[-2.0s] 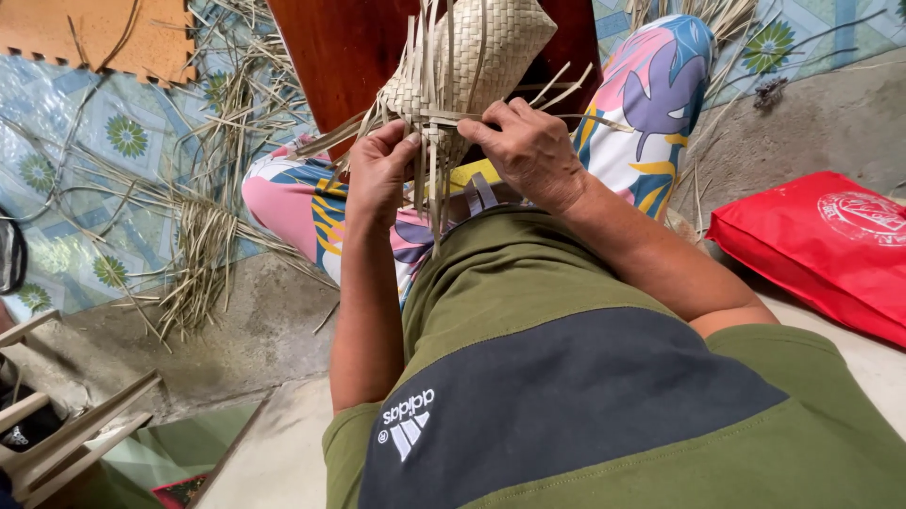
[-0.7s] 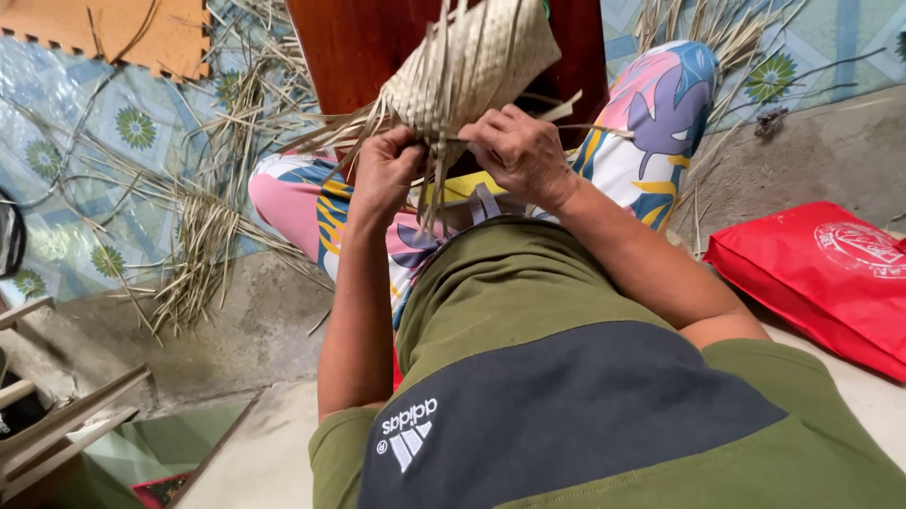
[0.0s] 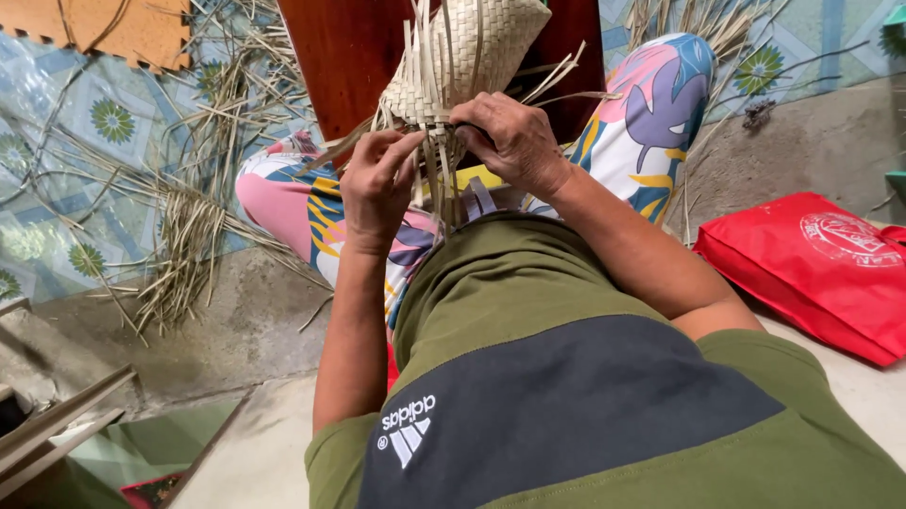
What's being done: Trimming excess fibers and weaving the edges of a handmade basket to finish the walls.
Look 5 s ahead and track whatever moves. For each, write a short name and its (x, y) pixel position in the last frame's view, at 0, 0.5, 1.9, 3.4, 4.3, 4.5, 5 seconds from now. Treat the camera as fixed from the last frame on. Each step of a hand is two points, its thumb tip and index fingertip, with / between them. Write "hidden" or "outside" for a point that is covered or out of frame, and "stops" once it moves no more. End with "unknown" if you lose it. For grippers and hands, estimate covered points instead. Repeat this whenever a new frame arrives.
partly woven straw basket: (460, 64) (454, 70) (444, 80) (433, 81) (437, 78) (439, 79) (417, 83)
left hand: (412, 153)/(418, 132) (414, 146)/(415, 140) (409, 134)/(403, 134) (393, 134)/(394, 137) (390, 119)/(391, 125) (397, 121)/(397, 129) (394, 127)/(401, 123)
right hand: (459, 130)/(452, 119) (462, 137)/(452, 127) (466, 137)/(454, 129) (524, 128)/(494, 117) (461, 125)/(440, 122) (459, 126)/(433, 121) (471, 124)/(453, 113)

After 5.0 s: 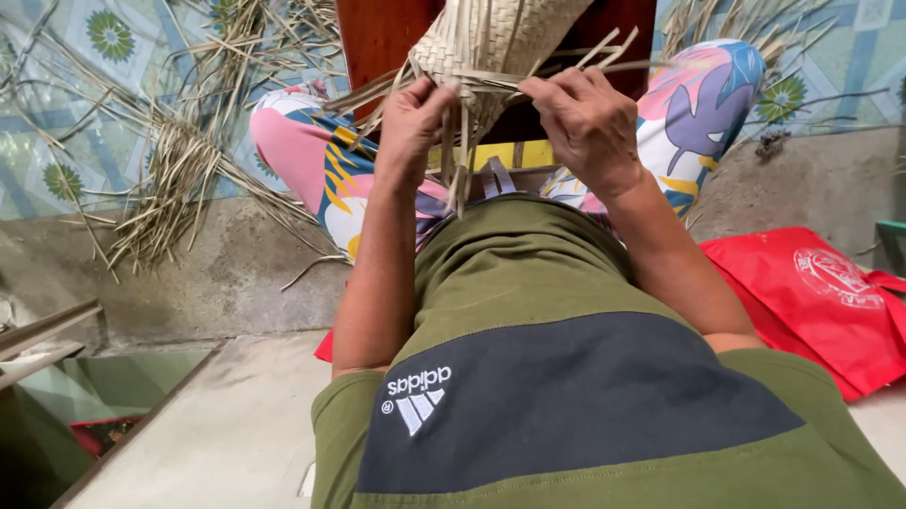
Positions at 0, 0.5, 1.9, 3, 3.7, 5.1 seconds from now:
partly woven straw basket: (490, 42) (489, 44) (521, 45) (534, 31) stops
left hand: (453, 87)/(458, 84) (453, 102)/(448, 65) (460, 111)/(463, 110) (476, 112)/(488, 107) (465, 117)/(464, 94) (473, 102)/(455, 99)
right hand: (540, 96)/(525, 80) (527, 103)/(511, 90) (533, 102)/(512, 94) (513, 98)/(505, 96) (511, 104)/(507, 99) (519, 104)/(508, 101)

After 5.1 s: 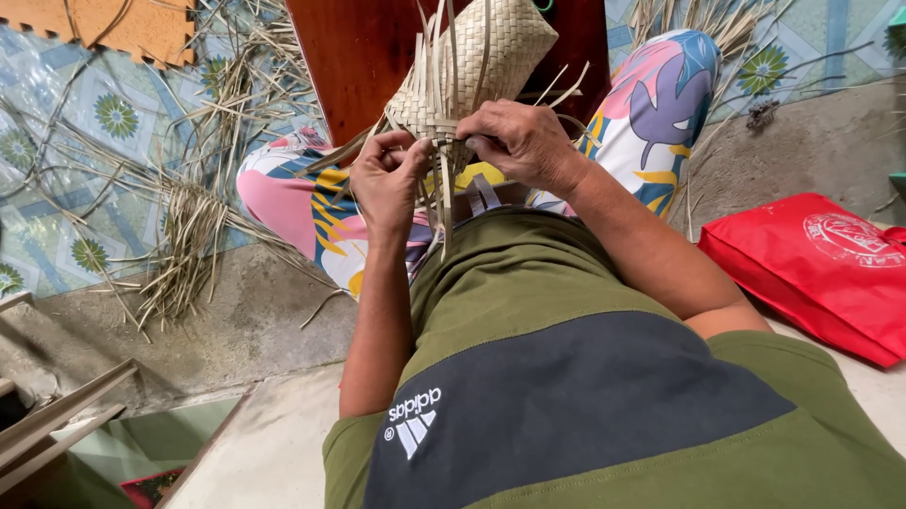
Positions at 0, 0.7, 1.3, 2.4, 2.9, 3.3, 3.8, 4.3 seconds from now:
partly woven straw basket: (469, 73) (459, 73) (470, 77) (455, 77) (463, 80) (463, 74) (460, 76) (452, 64)
left hand: (425, 140)/(409, 140) (422, 135)/(417, 153) (433, 139)/(428, 152) (423, 147)/(420, 148) (402, 127)/(417, 146) (426, 132)/(425, 134) (415, 124)/(425, 133) (409, 133)/(410, 130)
right hand: (466, 137)/(456, 136) (496, 137)/(470, 131) (501, 162)/(481, 148) (549, 137)/(529, 125) (544, 144)/(527, 136) (522, 163)/(505, 154) (471, 123)/(473, 106) (479, 139)/(461, 128)

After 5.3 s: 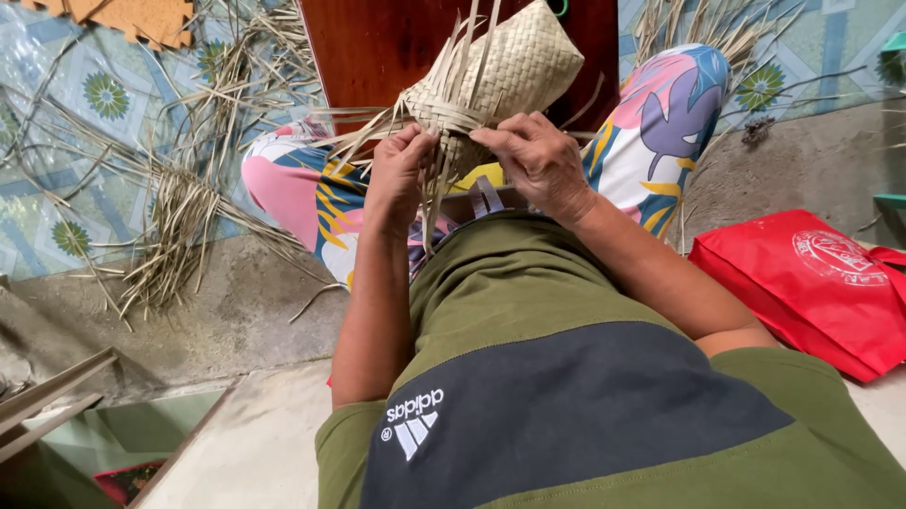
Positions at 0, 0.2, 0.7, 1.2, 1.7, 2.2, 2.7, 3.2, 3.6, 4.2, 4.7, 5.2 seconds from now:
partly woven straw basket: (488, 79) (486, 73) (486, 72) (481, 74) (482, 77) (485, 68) (481, 80) (481, 74) (478, 74) (473, 78) (484, 80) (462, 81)
left hand: (436, 132)/(434, 142) (433, 136)/(438, 132) (426, 142)/(430, 129) (421, 144)/(431, 138) (430, 149)/(437, 143) (397, 155)/(417, 133) (425, 163)/(427, 152) (437, 148)/(426, 143) (437, 139)/(427, 139) (428, 144)/(420, 158) (427, 137)/(423, 153) (417, 124)/(415, 128)
right hand: (496, 142)/(474, 131) (494, 136)/(468, 130) (500, 138)/(471, 130) (489, 140)/(469, 133) (483, 140)/(466, 131) (477, 135)/(462, 125) (479, 142)/(466, 136) (483, 140)/(468, 136) (480, 145)/(466, 142) (505, 154)/(479, 149) (525, 171)/(504, 172) (522, 144)/(505, 129)

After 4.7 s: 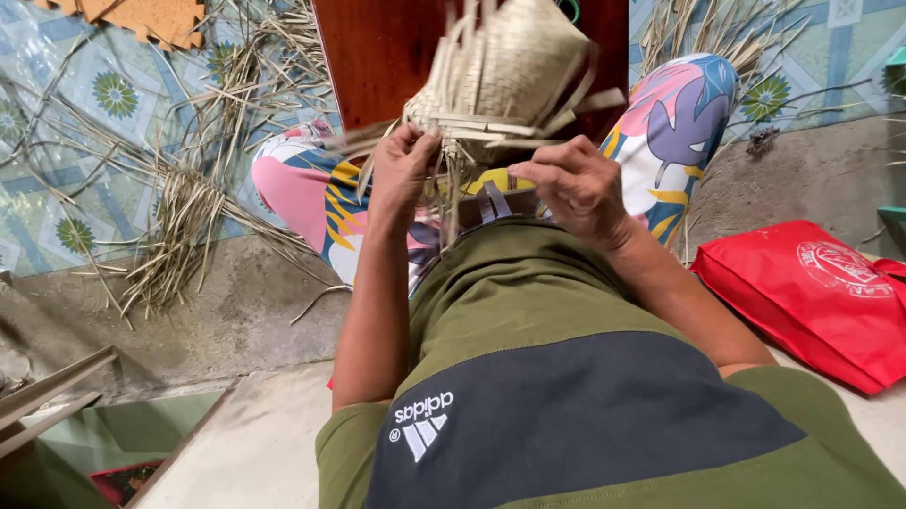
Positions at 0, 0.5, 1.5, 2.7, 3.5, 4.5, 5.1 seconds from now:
partly woven straw basket: (495, 76) (473, 77) (484, 62) (488, 81) (480, 84) stops
left hand: (436, 133)/(431, 148) (425, 120)/(424, 124) (448, 117)/(444, 133) (438, 133)/(432, 143) (442, 121)/(438, 135) (437, 143)/(446, 138) (437, 146)/(437, 133)
right hand: (535, 168)/(513, 169) (532, 141)/(516, 125) (511, 138)/(492, 125) (501, 148)/(478, 136) (513, 144)/(497, 130) (503, 145)/(478, 135) (491, 137)/(471, 124)

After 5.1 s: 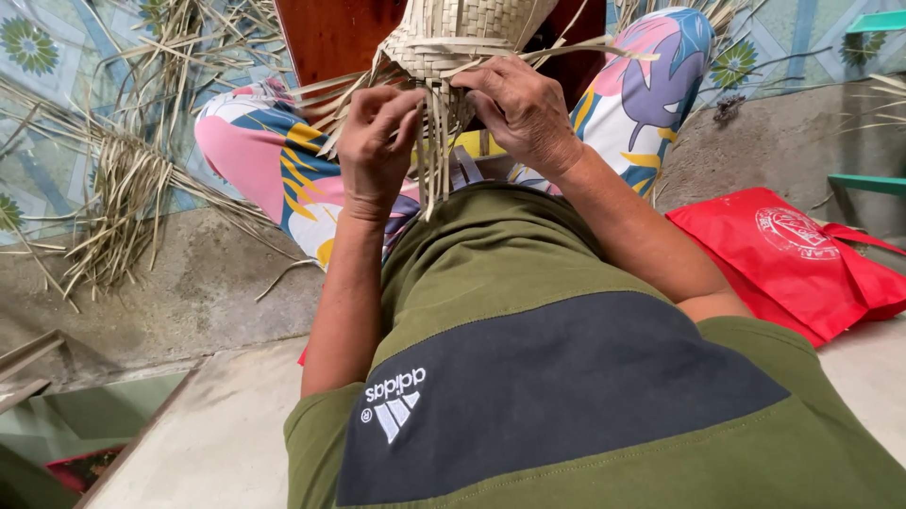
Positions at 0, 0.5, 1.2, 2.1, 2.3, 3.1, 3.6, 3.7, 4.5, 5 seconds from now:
partly woven straw basket: (462, 31) (469, 26) (462, 25) (474, 30) (468, 26) (468, 29) (468, 27) (466, 25) (465, 29) (442, 23)
left hand: (419, 106)/(419, 90) (421, 123)/(423, 117) (416, 104)/(414, 96) (425, 97)/(428, 96) (432, 101)/(425, 103) (417, 94)/(420, 101) (418, 88)/(419, 100) (421, 89)/(419, 100) (420, 101)/(417, 102) (403, 103)/(399, 89)
right hand: (478, 97)/(457, 80) (481, 104)/(460, 88) (480, 106)/(462, 92) (490, 113)/(463, 98) (501, 108)/(475, 102) (585, 96)/(587, 61) (504, 106)/(478, 91) (500, 107)/(475, 92) (515, 108)/(495, 80) (465, 93)/(462, 71)

